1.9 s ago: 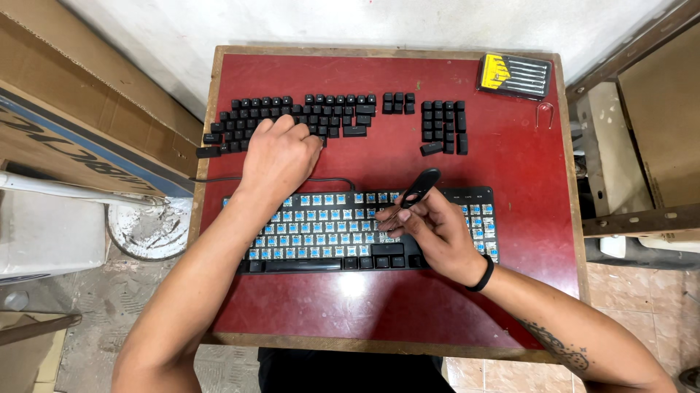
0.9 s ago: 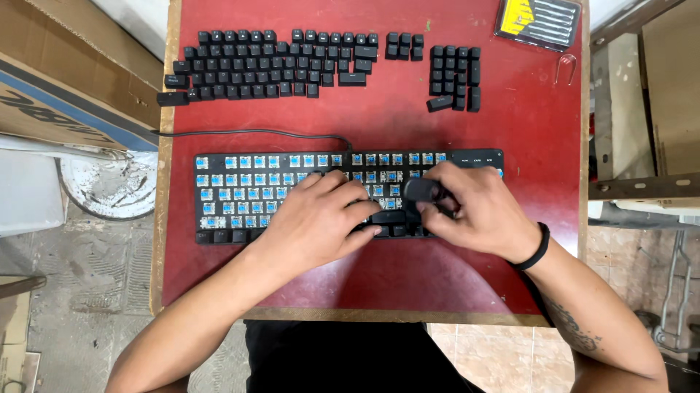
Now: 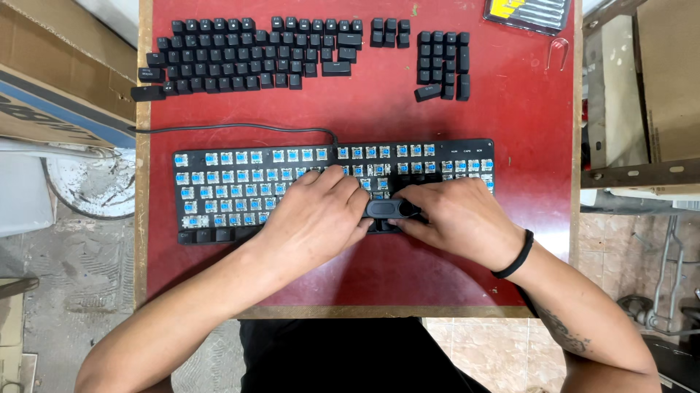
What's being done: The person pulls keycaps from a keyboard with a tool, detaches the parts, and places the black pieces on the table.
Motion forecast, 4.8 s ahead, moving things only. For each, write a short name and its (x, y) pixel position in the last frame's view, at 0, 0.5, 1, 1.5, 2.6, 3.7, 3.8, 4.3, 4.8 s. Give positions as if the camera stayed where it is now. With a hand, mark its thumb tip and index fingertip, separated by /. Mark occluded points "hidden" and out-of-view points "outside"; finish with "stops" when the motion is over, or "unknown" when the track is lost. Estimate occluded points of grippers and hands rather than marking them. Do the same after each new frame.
black-handled wire keycap puller: (387, 209) (388, 214) (424, 178) (420, 183) (430, 156) (435, 171) (435, 173) (424, 182) (459, 171)
long black keycap: hidden hidden (350, 138) (333, 96) (330, 81) stops
left hand: (366, 221)/(356, 201) (373, 214)/(356, 209) (335, 141)/(327, 134) (316, 96)/(311, 94) (248, 131)/(236, 125) (386, 162)/(381, 161) (390, 153)/(387, 151) stops
right hand: (404, 219)/(400, 201) (404, 220)/(400, 198) (415, 189)/(415, 162) (418, 190)/(416, 169) (437, 161)/(424, 156) (427, 177)/(422, 165) (423, 179)/(418, 166) (415, 183)/(407, 176) (437, 172)/(428, 172)

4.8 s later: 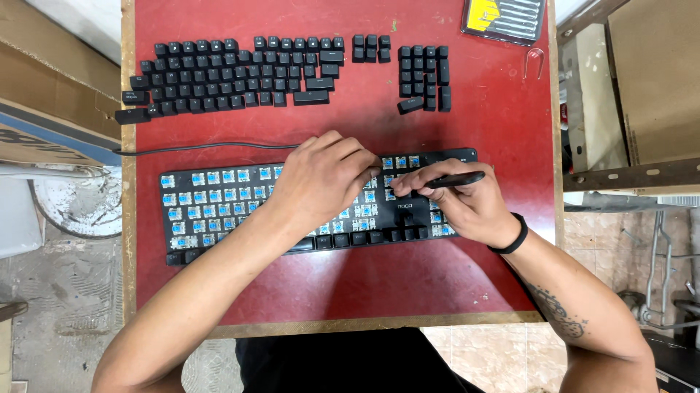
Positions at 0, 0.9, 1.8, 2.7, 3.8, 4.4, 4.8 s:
black-handled wire keycap puller: (440, 183) (450, 152) (500, 136) (492, 140) (494, 142) (496, 142) (447, 182)
small black keycap: hidden (397, 201) (365, 104) hidden (364, 76) (364, 72) (364, 69)
left hand: (372, 169)/(370, 164) (394, 197)/(383, 199) (348, 88)/(355, 98) (349, 99)/(346, 107) (350, 73)/(342, 84) (363, 71)/(349, 82) (389, 175)/(389, 169)
right hand: (418, 185)/(409, 185) (435, 168)/(424, 158) (480, 155)/(472, 142) (469, 156)/(459, 146) (472, 156)/(461, 147) (470, 156)/(461, 144) (434, 187)/(423, 179)

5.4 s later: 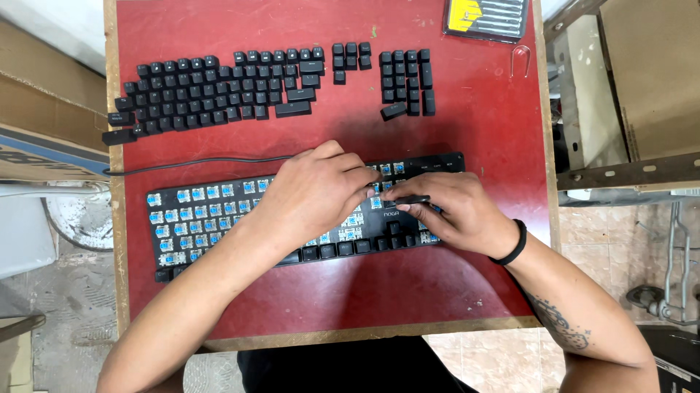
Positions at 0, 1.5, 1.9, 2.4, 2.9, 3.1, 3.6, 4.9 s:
black-handled wire keycap puller: (407, 201) (462, 217) (501, 175) (463, 181) (477, 168) (467, 171) (448, 182) (475, 157)
small black keycap: hidden (390, 202) (382, 191) (398, 197) (411, 195) (407, 199) hidden (411, 180)
blue and white key switch: hidden (381, 211) (376, 201) (388, 200) (400, 200) (401, 206) (403, 222) hidden
left hand: (369, 188)/(368, 182) (382, 213)/(388, 200) (375, 200)/(376, 190) (385, 197)/(387, 189) (397, 195)/(394, 189) (397, 200)/(386, 201) (387, 211)/(382, 217) (389, 195)/(375, 202)
right hand: (401, 202)/(391, 198) (441, 218)/(428, 222) (465, 182)/(459, 186) (403, 210)/(449, 204) (409, 203)/(454, 198) (408, 210)/(453, 201) (398, 222)/(445, 212) (415, 187)/(463, 187)

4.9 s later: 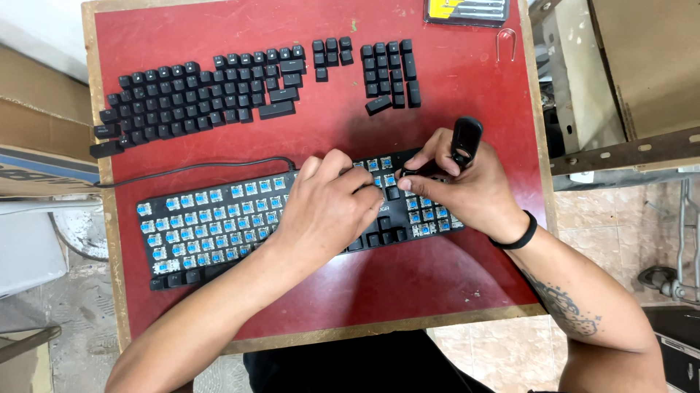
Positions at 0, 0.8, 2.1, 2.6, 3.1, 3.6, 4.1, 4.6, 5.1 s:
black-handled wire keycap puller: (464, 146) (445, 171) (466, 149) (436, 139) (416, 187) (410, 192) (416, 184) (420, 180) (428, 188)
small black keycap: (399, 175) (385, 191) (336, 71) stops
left hand: (379, 191)/(366, 199) (383, 188)/(375, 195) (336, 96)/(336, 69) (338, 115)/(339, 93) (364, 197)/(369, 176) (358, 202)/(361, 178) (353, 202)/(360, 177) stops
right hand: (405, 181)/(454, 178) (386, 206)/(435, 197) (410, 167)/(457, 171) (436, 164)/(413, 172) (404, 195)/(396, 188) (399, 192)/(388, 193) (403, 188)/(393, 187) (405, 183)/(397, 183) (406, 190)/(399, 190)

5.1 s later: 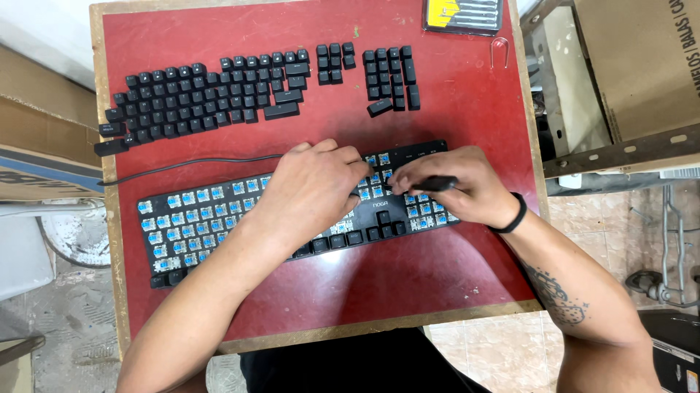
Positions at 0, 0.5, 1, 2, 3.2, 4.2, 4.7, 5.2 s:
black-handled wire keycap puller: (428, 184) (439, 162) (447, 137) (421, 175) (432, 156) (429, 155) (428, 147) (412, 203)
small black keycap: hidden (394, 183) (398, 172) (397, 178) (353, 114) (351, 79) stops
left hand: (353, 201)/(359, 178) (385, 198)/(385, 165) (397, 171)/(399, 177) (393, 177)/(390, 187) (346, 120)/(346, 112) (332, 73)/(334, 91) (369, 118)/(356, 118) (352, 233)/(357, 211)
right hand: (407, 186)/(399, 186) (423, 168)/(413, 166) (441, 145)/(430, 144) (399, 189)/(402, 175) (412, 161)/(416, 154) (411, 167)/(419, 158) (432, 156)/(408, 140) (398, 223)/(397, 207)

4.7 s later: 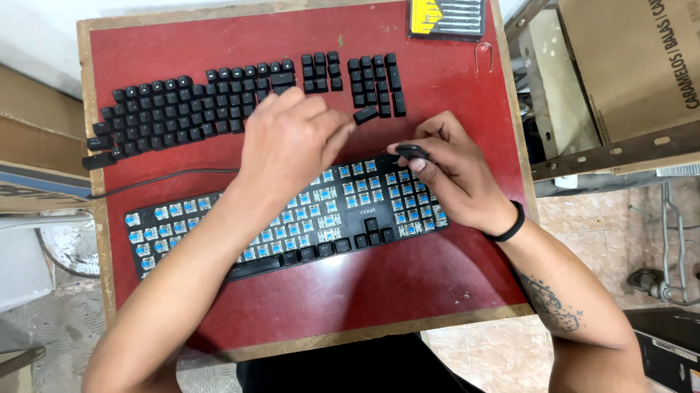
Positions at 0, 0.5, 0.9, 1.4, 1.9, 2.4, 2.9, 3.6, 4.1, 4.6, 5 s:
black-handled wire keycap puller: (411, 153) (397, 209) (382, 229) (417, 205) (431, 180) (447, 221) (436, 165) (399, 187) (414, 165) stops
small black keycap: (371, 225) (371, 225) (372, 223) (374, 219) (371, 204) (373, 209) (363, 204) (376, 210) (387, 189) stops
blue and white key switch: hidden hidden hidden hidden hidden (360, 208) (366, 206) (371, 213) (371, 227) stops
left hand: (353, 124)/(341, 124) (340, 239)/(345, 217) (338, 237)/(340, 217) (337, 238)/(344, 215) (370, 219)/(360, 200) (361, 220)/(362, 207) (366, 202)/(352, 197) (377, 199)/(347, 216) (362, 230)/(354, 227) (369, 230)/(362, 230) (359, 220)/(351, 231)
right hand: (415, 161)/(392, 145) (383, 229)/(382, 213) (380, 226)/(361, 227) (396, 214)/(391, 216) (412, 194)/(407, 187) (416, 232)/(417, 236) (423, 180)/(422, 182) (381, 214)/(380, 205) (386, 193)/(386, 179) stops

